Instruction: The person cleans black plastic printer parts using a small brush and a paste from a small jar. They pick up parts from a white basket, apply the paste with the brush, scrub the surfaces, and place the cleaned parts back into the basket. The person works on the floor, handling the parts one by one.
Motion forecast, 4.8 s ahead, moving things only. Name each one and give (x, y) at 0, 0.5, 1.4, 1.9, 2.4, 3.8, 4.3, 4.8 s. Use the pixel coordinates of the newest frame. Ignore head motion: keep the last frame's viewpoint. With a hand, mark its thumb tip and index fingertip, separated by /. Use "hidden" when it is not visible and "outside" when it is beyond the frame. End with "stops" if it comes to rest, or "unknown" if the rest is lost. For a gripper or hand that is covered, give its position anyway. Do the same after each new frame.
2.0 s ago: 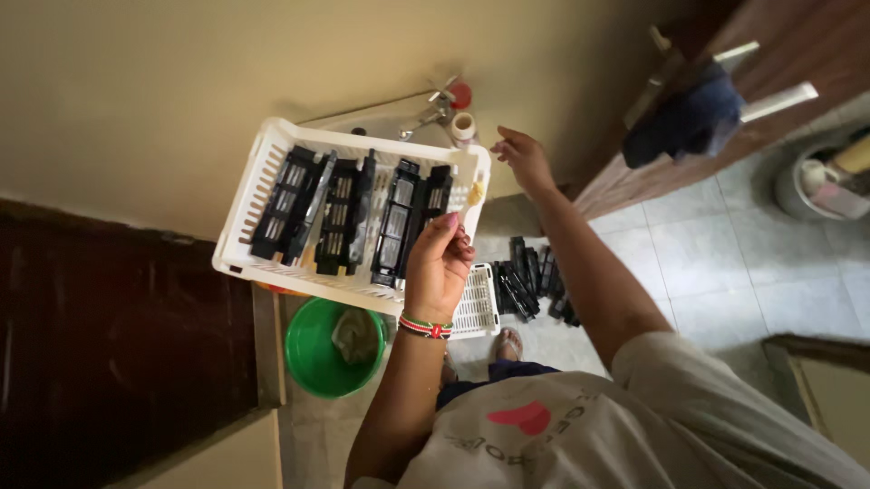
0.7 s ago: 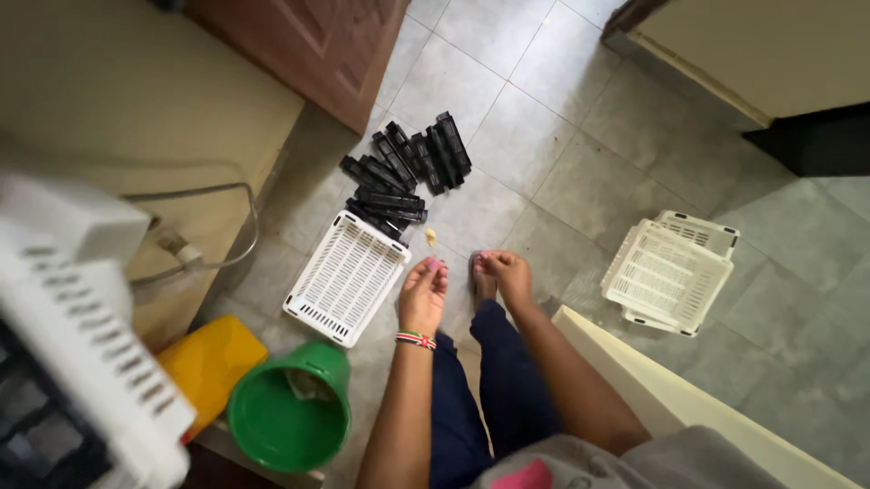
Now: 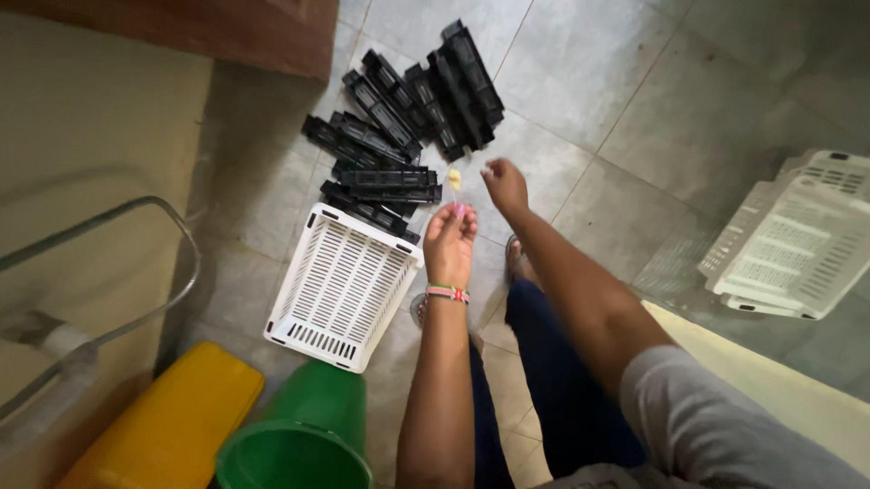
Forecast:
small brush with yellowish head: (455, 189) (444, 173) hidden hidden hidden hidden hidden hidden
black slotted plastic part: (459, 98) (481, 90) hidden hidden hidden hidden hidden hidden
left hand: (457, 212)/(457, 206) (444, 198)/(445, 192) unknown
right hand: (484, 173)/(492, 167) (483, 138)/(490, 127) outside unknown

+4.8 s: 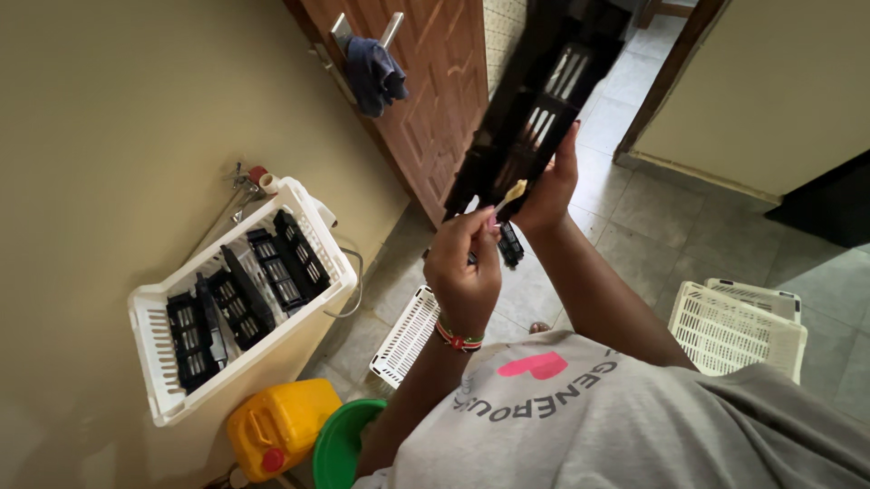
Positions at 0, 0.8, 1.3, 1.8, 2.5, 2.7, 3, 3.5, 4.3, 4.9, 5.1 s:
small brush with yellowish head: (508, 197) (504, 194) (517, 177) (512, 181) (501, 189) stops
black slotted plastic part: (533, 109) (505, 151) (488, 168) (476, 175) (467, 178) (466, 179) (466, 180) (475, 181) (467, 191) stops
left hand: (488, 219)/(487, 211) (483, 214)/(486, 206) (496, 192)/(497, 180) (498, 202)/(499, 183) (494, 203)/(493, 187) (491, 203)/(490, 190) (489, 206)/(486, 193) (482, 209)/(481, 197) stops
right hand: (575, 121)/(511, 123) (582, 117)/(507, 108) (561, 136)/(500, 135) (539, 141)/(488, 145) (525, 146)/(482, 148) (524, 145)/(480, 151) (522, 144)/(477, 150) (533, 144)/(481, 151) (529, 151)/(481, 164) (530, 148)/(487, 155) (531, 148)/(484, 157)

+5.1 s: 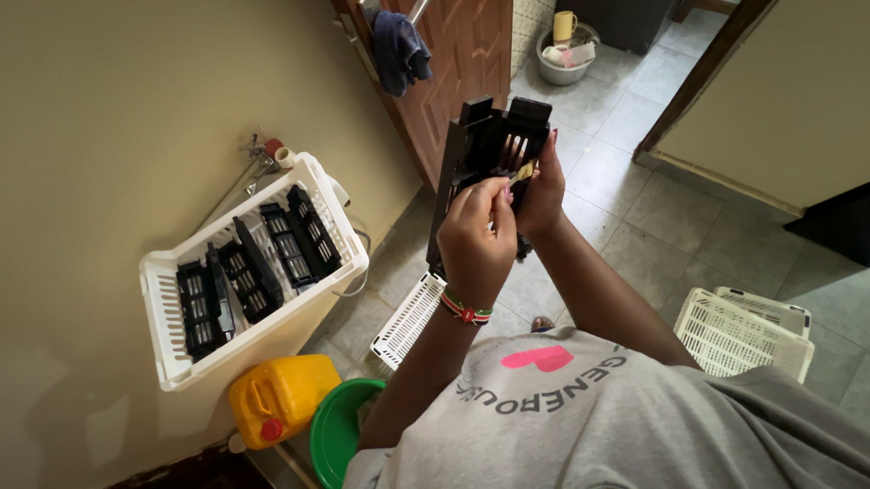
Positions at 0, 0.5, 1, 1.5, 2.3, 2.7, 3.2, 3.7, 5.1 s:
small brush with yellowish head: (521, 174) (503, 165) (450, 162) (462, 137) (368, 135) (394, 153) (442, 142) (510, 166) (512, 184)
black slotted plastic part: (487, 173) (490, 169) (466, 186) (473, 171) (500, 151) (495, 145) (522, 109) (502, 123) (500, 136)
left hand: (503, 190)/(503, 182) (482, 186)/(482, 178) (428, 180)/(430, 175) (441, 159)/(441, 155) (357, 153)/(360, 151) (380, 171)/(385, 166) (418, 159)/(417, 157) (489, 176)/(489, 165) (494, 193)/(503, 187)
right hand: (554, 133)/(505, 139) (551, 122)/(490, 134) (507, 149)/(483, 151) (492, 162)/(458, 157) (519, 132)/(472, 132) (525, 129)/(494, 120) (609, 103)/(514, 86) (585, 111)/(522, 99) (578, 121)/(499, 117)

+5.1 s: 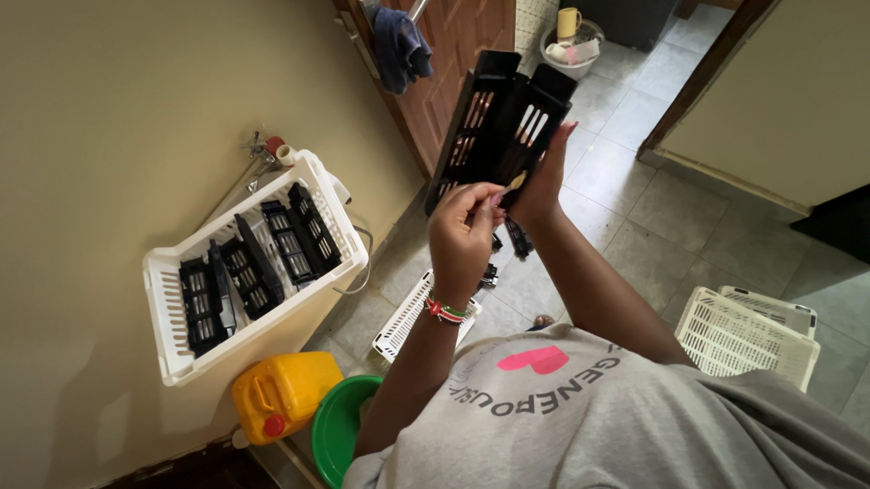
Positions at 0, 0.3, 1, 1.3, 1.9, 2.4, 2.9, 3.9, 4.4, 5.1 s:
small brush with yellowish head: (510, 187) (506, 188) (502, 187) (506, 190) (513, 189) (519, 191) (479, 187) (506, 205) (511, 209) (510, 213)
black slotted plastic part: (498, 139) (493, 150) (495, 150) (503, 144) (515, 143) (518, 141) (511, 139) (527, 121) (521, 122) (520, 128)
left hand: (492, 197)/(501, 190) (487, 194)/(494, 189) (480, 196)/(486, 185) (485, 195)/(493, 191) (491, 199)/(497, 190) (498, 201)/(502, 189) (460, 196)/(464, 190) (487, 214)/(487, 206) (500, 222)/(501, 213) (492, 223)/(501, 218)
right hand: (576, 123)/(497, 119) (566, 128)/(489, 122) (568, 130)/(491, 121) (577, 128)/(504, 123) (597, 123)/(526, 101) (597, 122)/(534, 106) (589, 118)/(515, 107) (600, 110)/(543, 119) (593, 110)/(528, 125) (590, 107)/(525, 133)

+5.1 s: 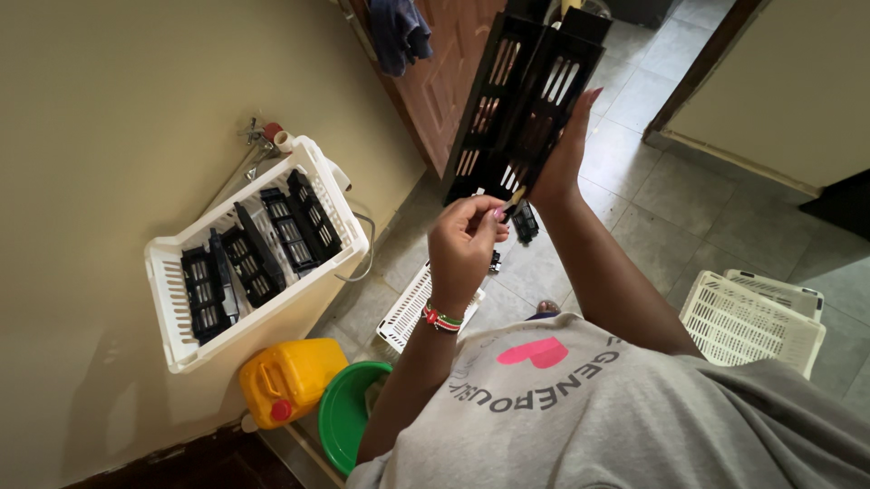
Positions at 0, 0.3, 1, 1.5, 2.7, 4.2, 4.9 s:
small brush with yellowish head: (513, 201) (514, 197) (445, 178) (378, 157) (246, 289) (251, 296) (257, 291)
black slotted plastic part: (523, 111) (522, 106) (559, 107) (479, 133) (309, 179) (336, 210) (336, 210)
left hand: (494, 211)/(502, 206) (492, 204)/(499, 201) (427, 196)/(425, 188) (380, 180)/(381, 178) (256, 302)/(259, 300) (258, 308)/(261, 306) (265, 304)/(272, 304)
right hand: (598, 88)/(528, 116) (598, 101)/(535, 114) (623, 101)/(537, 70) (549, 111)/(490, 108) (308, 135)/(307, 150) (335, 144)/(338, 139) (360, 199)/(367, 198)

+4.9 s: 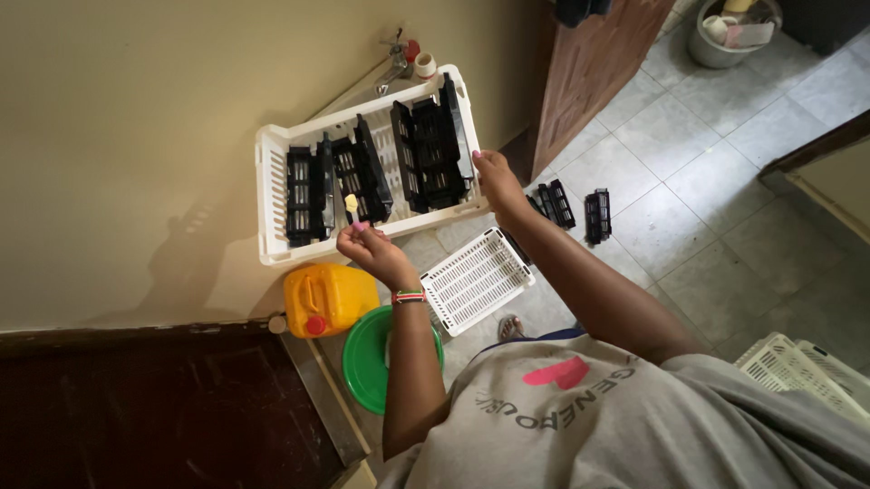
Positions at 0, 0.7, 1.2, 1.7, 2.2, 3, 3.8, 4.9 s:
small brush with yellowish head: (352, 211) (531, 194) (615, 193) (603, 240) (586, 250) (558, 229) (600, 217) outside
black slotted plastic part: hidden hidden hidden (549, 234) (549, 234) (558, 228) (649, 227) outside
left hand: (356, 225)/(360, 227) (519, 207)/(518, 207) (603, 200)/(603, 203) (602, 248)/(599, 249) (588, 255)/(589, 259) (560, 236)/(560, 238) (606, 215)/(608, 218) outside
right hand: (476, 153)/(477, 155) (629, 180)/(612, 182) (745, 246)/(724, 246) (678, 247)/(665, 252) (601, 257)/(598, 263) (566, 248)/(570, 243) (684, 252)/(673, 246) outside

